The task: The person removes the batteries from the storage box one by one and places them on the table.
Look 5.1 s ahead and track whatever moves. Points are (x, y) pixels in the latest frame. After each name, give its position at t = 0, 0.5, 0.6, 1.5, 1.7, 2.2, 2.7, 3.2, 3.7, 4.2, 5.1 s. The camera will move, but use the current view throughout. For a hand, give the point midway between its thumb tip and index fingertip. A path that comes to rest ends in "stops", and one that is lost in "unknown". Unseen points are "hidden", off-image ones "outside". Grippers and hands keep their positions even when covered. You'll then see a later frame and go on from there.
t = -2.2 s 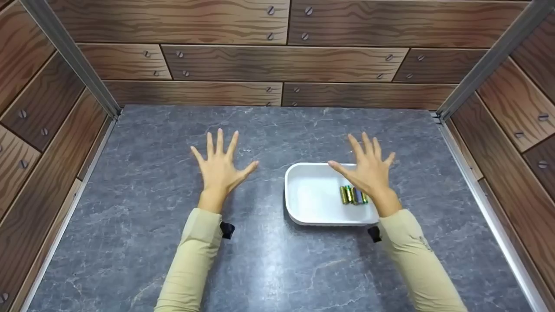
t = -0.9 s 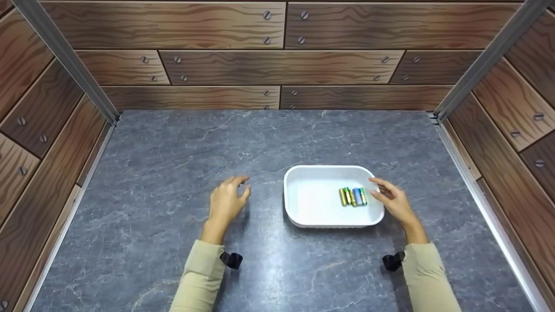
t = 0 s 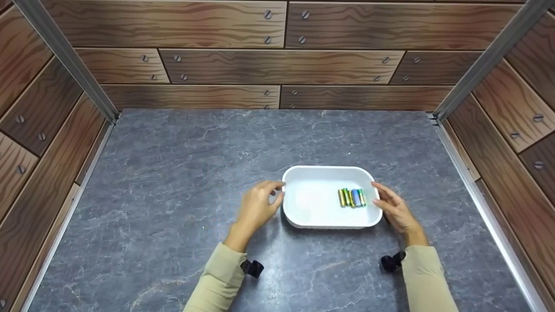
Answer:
gold and black AA battery: (342, 198) (342, 198) (342, 198) (342, 198) (342, 198) (335, 198) (333, 197) (335, 195) (336, 196) (326, 193) (296, 190)
left hand: (292, 192) (320, 203) (322, 203) (335, 201) (338, 202) (342, 202) (340, 204) (342, 200) (343, 200) (334, 198) (306, 195)

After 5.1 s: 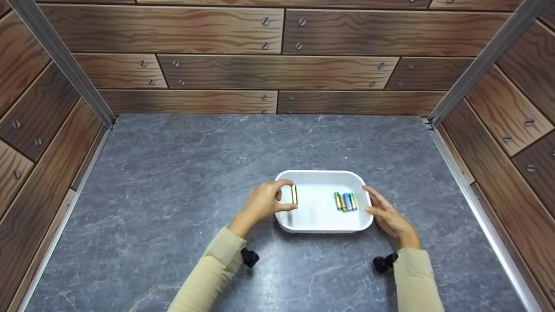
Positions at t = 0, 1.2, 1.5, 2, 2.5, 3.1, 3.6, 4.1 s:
gold and black AA battery: (294, 194) (262, 201) (257, 202) (255, 201) stops
left hand: (304, 199) (272, 205) (269, 206) (265, 205) (264, 205) (268, 199) (282, 197) (299, 199)

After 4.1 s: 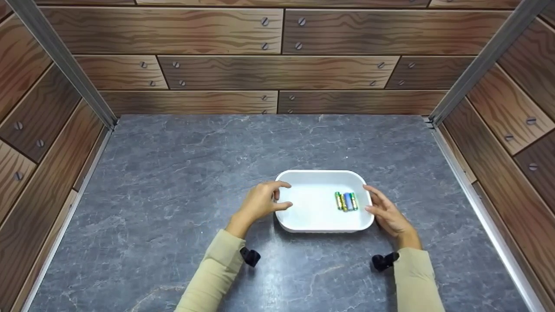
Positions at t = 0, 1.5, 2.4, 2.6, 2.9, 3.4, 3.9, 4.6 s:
green and gold AA battery: (338, 201) (338, 201) (330, 199) (329, 199) (328, 199) (328, 198) (330, 198) (324, 196)
left hand: (299, 199) (333, 202) (338, 203) (338, 204) (336, 203) (337, 202) (338, 202) (333, 200)

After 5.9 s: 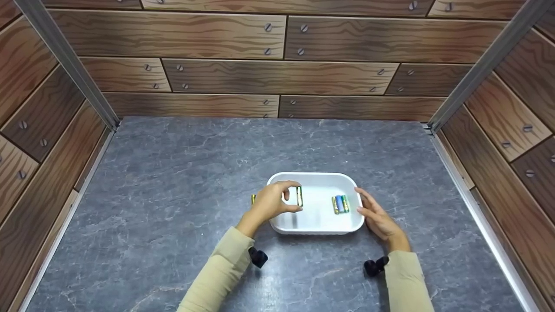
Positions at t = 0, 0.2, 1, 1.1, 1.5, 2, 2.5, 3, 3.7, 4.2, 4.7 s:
green and gold AA battery: (299, 196) (294, 196) (270, 196) (268, 196) (258, 200) (251, 202) stops
left hand: (309, 201) (304, 201) (280, 201) (278, 200) (269, 204) (263, 206) (259, 207) (259, 207) (266, 201) (280, 202) (298, 205)

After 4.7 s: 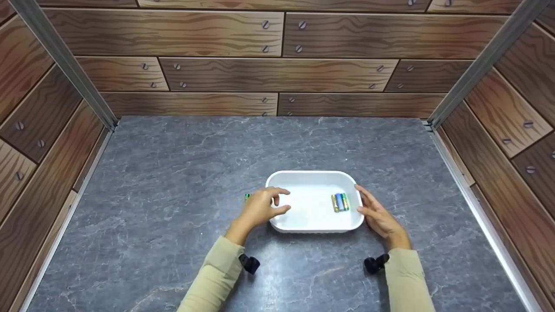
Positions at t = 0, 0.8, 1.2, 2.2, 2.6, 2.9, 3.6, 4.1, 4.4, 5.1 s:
left hand: (298, 203) (321, 206) (329, 205) (340, 205) (340, 206) (340, 206) (341, 208) (343, 205) (343, 204) (337, 200)

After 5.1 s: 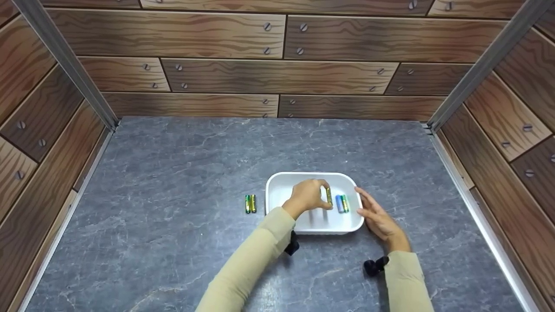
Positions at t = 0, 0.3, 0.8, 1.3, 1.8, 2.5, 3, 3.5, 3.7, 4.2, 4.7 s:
gold AA battery: (329, 197) (324, 196) (316, 198) (302, 201) (290, 200) (274, 199) (265, 200) (253, 202) (250, 202) (244, 202) (241, 202)
left hand: (337, 202) (332, 202) (325, 204) (311, 205) (301, 205) (284, 203) (276, 205) (265, 206) (261, 206) (256, 206) (253, 207)

